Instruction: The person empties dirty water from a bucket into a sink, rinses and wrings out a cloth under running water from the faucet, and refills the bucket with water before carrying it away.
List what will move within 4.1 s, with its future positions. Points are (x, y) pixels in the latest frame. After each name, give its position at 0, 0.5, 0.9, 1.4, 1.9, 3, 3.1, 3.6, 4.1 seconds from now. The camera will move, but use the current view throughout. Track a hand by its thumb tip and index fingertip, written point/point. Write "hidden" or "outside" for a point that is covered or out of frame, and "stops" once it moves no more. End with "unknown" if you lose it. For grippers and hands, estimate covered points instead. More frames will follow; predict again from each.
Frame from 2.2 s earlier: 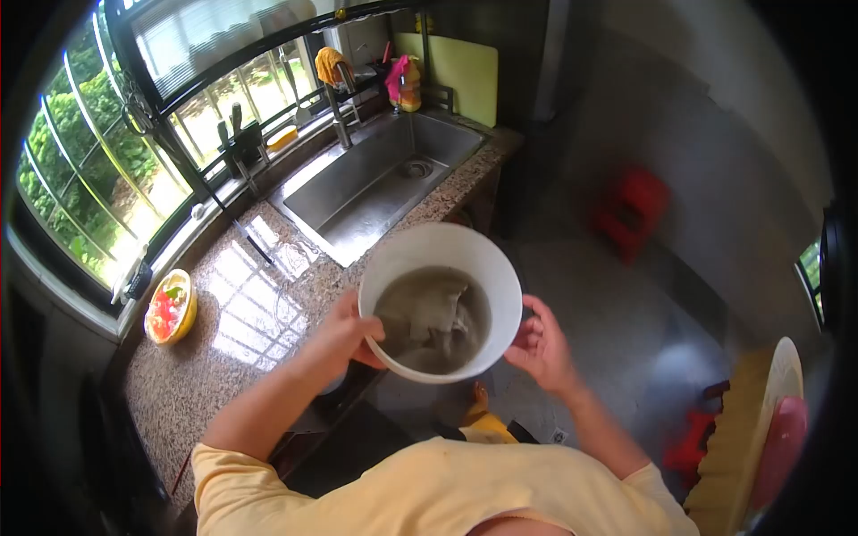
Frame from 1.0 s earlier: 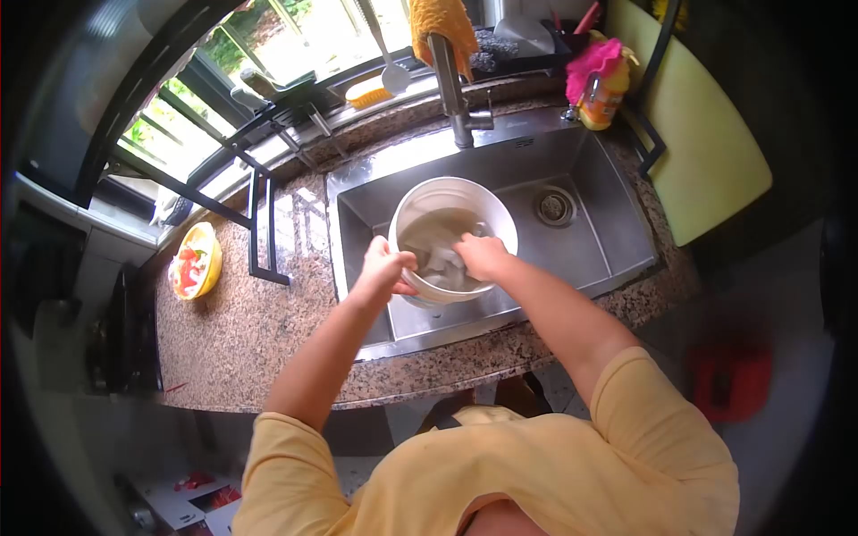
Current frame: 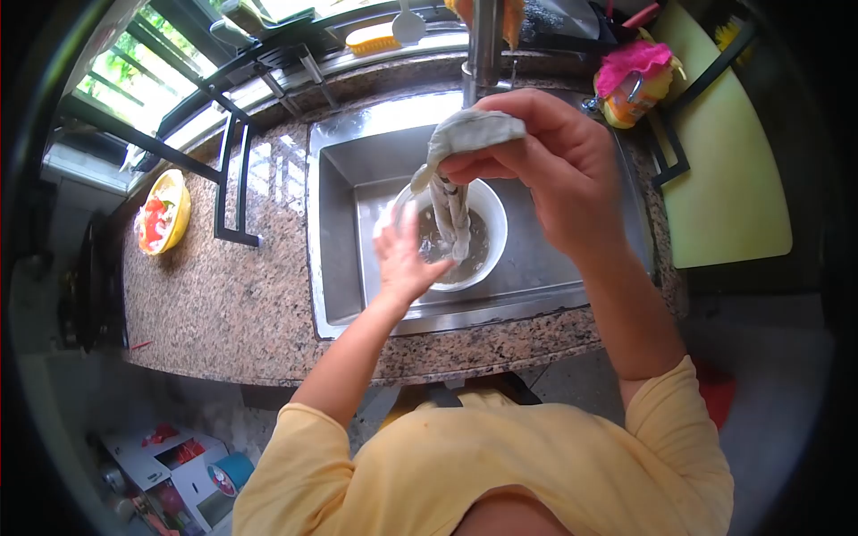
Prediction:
white plastic bucket: (459, 239) (459, 239) (452, 224) (422, 251) (402, 239) (481, 208) (493, 201) stops
grey cloth: (453, 167) (432, 229) (346, 132) (298, 128) (300, 102) (539, 126) (567, 121) (682, 78) (582, 166)
left hand: (435, 244)/(414, 214) (423, 201)/(411, 176) (316, 74)/(318, 28) (236, 69)/(248, 31) (237, 21)/(254, 8) (523, 66)/(485, 20) (554, 66)/(515, 13) (682, 41)/outside (596, 141)/(579, 115)
right hand: (503, 126)/(470, 113) (473, 268)/(482, 246) (456, 284)/(456, 285) (443, 231)/(443, 231) (447, 216)/(438, 216) (497, 271)/(495, 263) (526, 240)/(526, 232) (682, 59)/(672, 75) (673, 59)/(669, 75)

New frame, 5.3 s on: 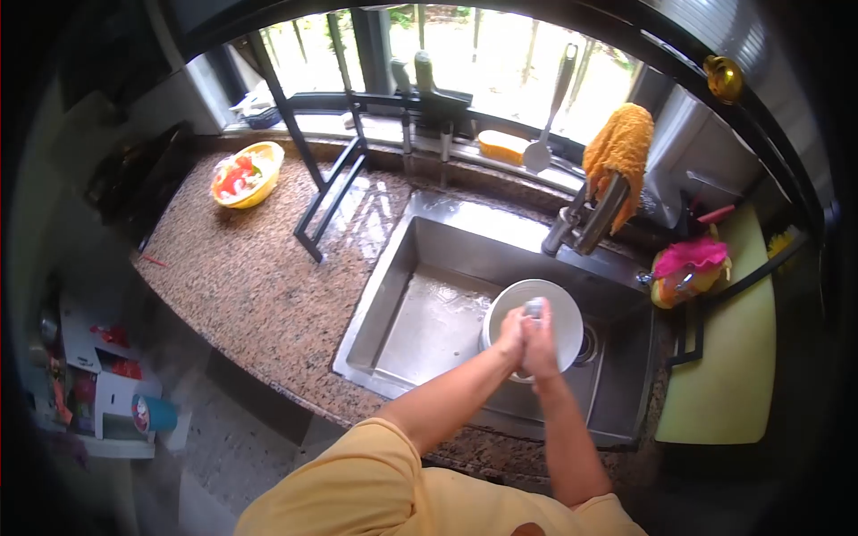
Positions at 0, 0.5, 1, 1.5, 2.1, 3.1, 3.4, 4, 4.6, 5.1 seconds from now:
grey cloth: (534, 311) (553, 329) (536, 321) (551, 339) (547, 330) (547, 316) (541, 318) (543, 327) (543, 313) (541, 323)
left hand: (528, 308)/(540, 312) (543, 296)/(551, 306) (528, 313)/(545, 320) (545, 320)/(553, 324) (529, 302)/(545, 314) (542, 304)/(552, 299) (530, 306)/(542, 305) (538, 296)/(544, 305) (555, 283)/(558, 288) (552, 294)/(546, 288)
right hand: (526, 319)/(539, 300) (569, 307)/(569, 306) (542, 306)/(558, 306) (570, 301)/(559, 300) (566, 312)/(570, 316) (563, 291)/(572, 297) (557, 297)/(558, 303) (558, 296)/(560, 302) (558, 310)/(566, 293) (561, 317)/(565, 310)

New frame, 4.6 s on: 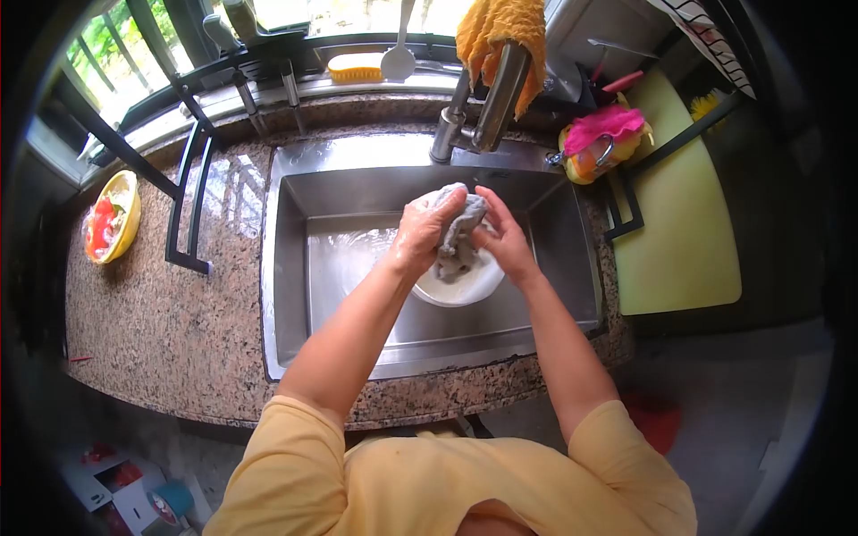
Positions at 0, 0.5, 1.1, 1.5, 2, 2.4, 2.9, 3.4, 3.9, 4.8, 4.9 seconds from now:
grey cloth: (459, 230) (459, 242) (477, 239) (483, 229) (464, 248) (472, 238) (447, 246) (456, 241) (437, 233) (456, 259) (481, 240)
left hand: (460, 194)/(466, 198) (461, 207)/(452, 202) (415, 252)/(411, 230) (448, 185)/(472, 179) (448, 215)/(465, 220) (447, 205)/(468, 204) (450, 229)/(461, 235) (438, 229)/(450, 229) (422, 229)/(438, 225) (492, 250)/(473, 278) (486, 241)/(471, 267)
right hand: (474, 222)/(476, 200) (480, 228)/(481, 218) (545, 181)/(538, 189) (523, 211)/(475, 204) (463, 197)/(471, 208) (512, 228)/(475, 216) (453, 235)/(464, 232) (463, 211)/(473, 212) (445, 237)/(458, 230) (459, 312)/(465, 306) (467, 300)/(469, 295)

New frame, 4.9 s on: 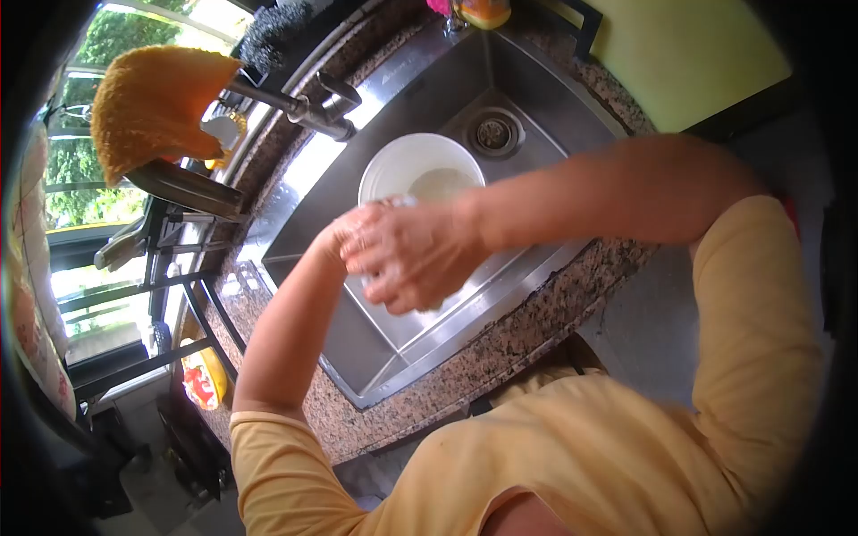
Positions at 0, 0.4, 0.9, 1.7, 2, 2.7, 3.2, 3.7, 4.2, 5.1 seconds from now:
grey cloth: (399, 206) (394, 225) (405, 170) (409, 185) (394, 204) (392, 191) (348, 197) (340, 215) (345, 230) (359, 222)
metal faucet handle: (343, 96) (343, 96) (343, 96) (343, 96) (343, 96) (341, 101) (310, 134) (310, 134) (340, 108) (318, 126)
left hand: (416, 193)/(434, 221) (379, 144)/(411, 146) (387, 141)/(412, 133) (361, 170)/(371, 183) (330, 204)/(357, 197) (356, 168)/(364, 182) (326, 206)/(321, 202) (305, 240)/(312, 215) (324, 224)/(328, 208) (390, 217)/(396, 202)
right hand: (406, 297)/(408, 288) (386, 232)/(376, 216) (386, 172)/(394, 159) (417, 196)/(417, 169) (459, 196)/(458, 187) (342, 99)/(330, 85) (350, 181)/(358, 169) (335, 145)/(339, 111) (353, 71)/(363, 73) (371, 194)/(380, 183)

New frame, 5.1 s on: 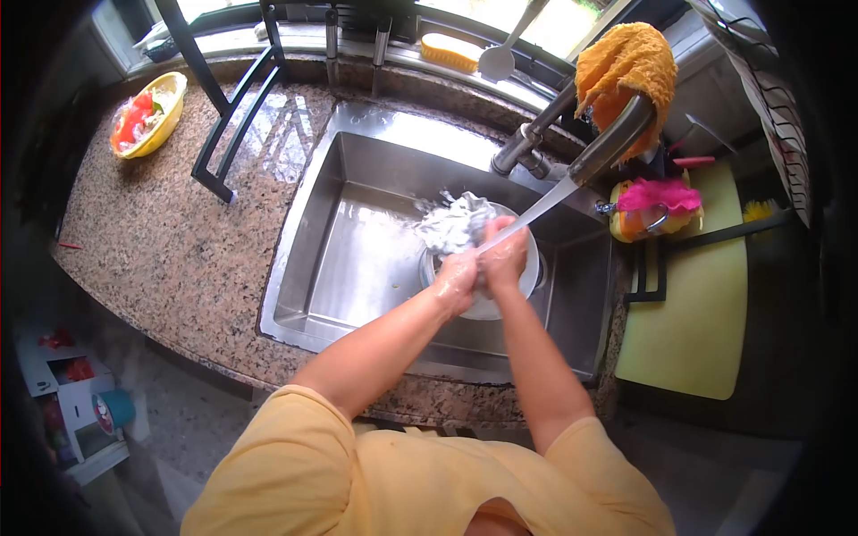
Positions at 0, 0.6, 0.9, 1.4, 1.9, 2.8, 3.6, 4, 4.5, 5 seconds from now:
grey cloth: (459, 225) (481, 245) (498, 246) (444, 235) (445, 236) (482, 217) (452, 248) (454, 243) (503, 247) (475, 255)
left hand: (491, 254)/(495, 249) (460, 289)/(454, 242) (401, 276)/(411, 240) (436, 195)/(467, 216) (442, 221)/(471, 230) (450, 173)/(496, 174) (452, 239)/(467, 251) (463, 260)/(468, 266) (509, 202)/(533, 224) (460, 232)/(480, 258)
right hand: (489, 225)/(498, 227) (546, 230)/(519, 220) (564, 232)/(541, 217) (435, 235)/(444, 225) (444, 235)/(454, 245) (478, 261)/(487, 228) (454, 251)/(468, 244) (452, 239)/(465, 247) (447, 278)/(457, 243) (477, 256)/(480, 246)

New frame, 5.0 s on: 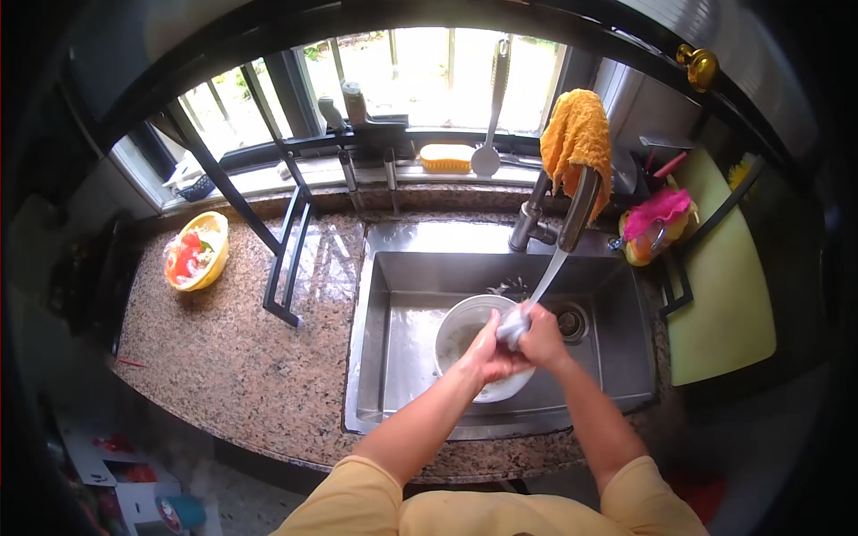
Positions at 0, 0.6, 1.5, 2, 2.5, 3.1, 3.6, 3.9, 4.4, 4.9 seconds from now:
grey cloth: (513, 326) (507, 337) (493, 337) (498, 328) (527, 321) (509, 326) (488, 329) (476, 340) (513, 321) (507, 322)
left hand: (497, 311)/(520, 326) (489, 310)/(516, 314) (516, 356)/(515, 355) (519, 362)/(484, 341) (512, 326)/(511, 327) (505, 306)/(506, 310) (494, 319)/(515, 312) (481, 329)/(507, 324) (492, 327)/(507, 332) (497, 337)/(494, 347)
right hand: (514, 326)/(514, 318) (524, 303)/(516, 297) (483, 322)/(489, 317) (489, 322)/(504, 305) (555, 308)/(548, 299) (554, 317)/(524, 323) (506, 302)/(517, 305) (483, 331)/(499, 324) (522, 310)/(532, 298) (526, 290)/(528, 288)

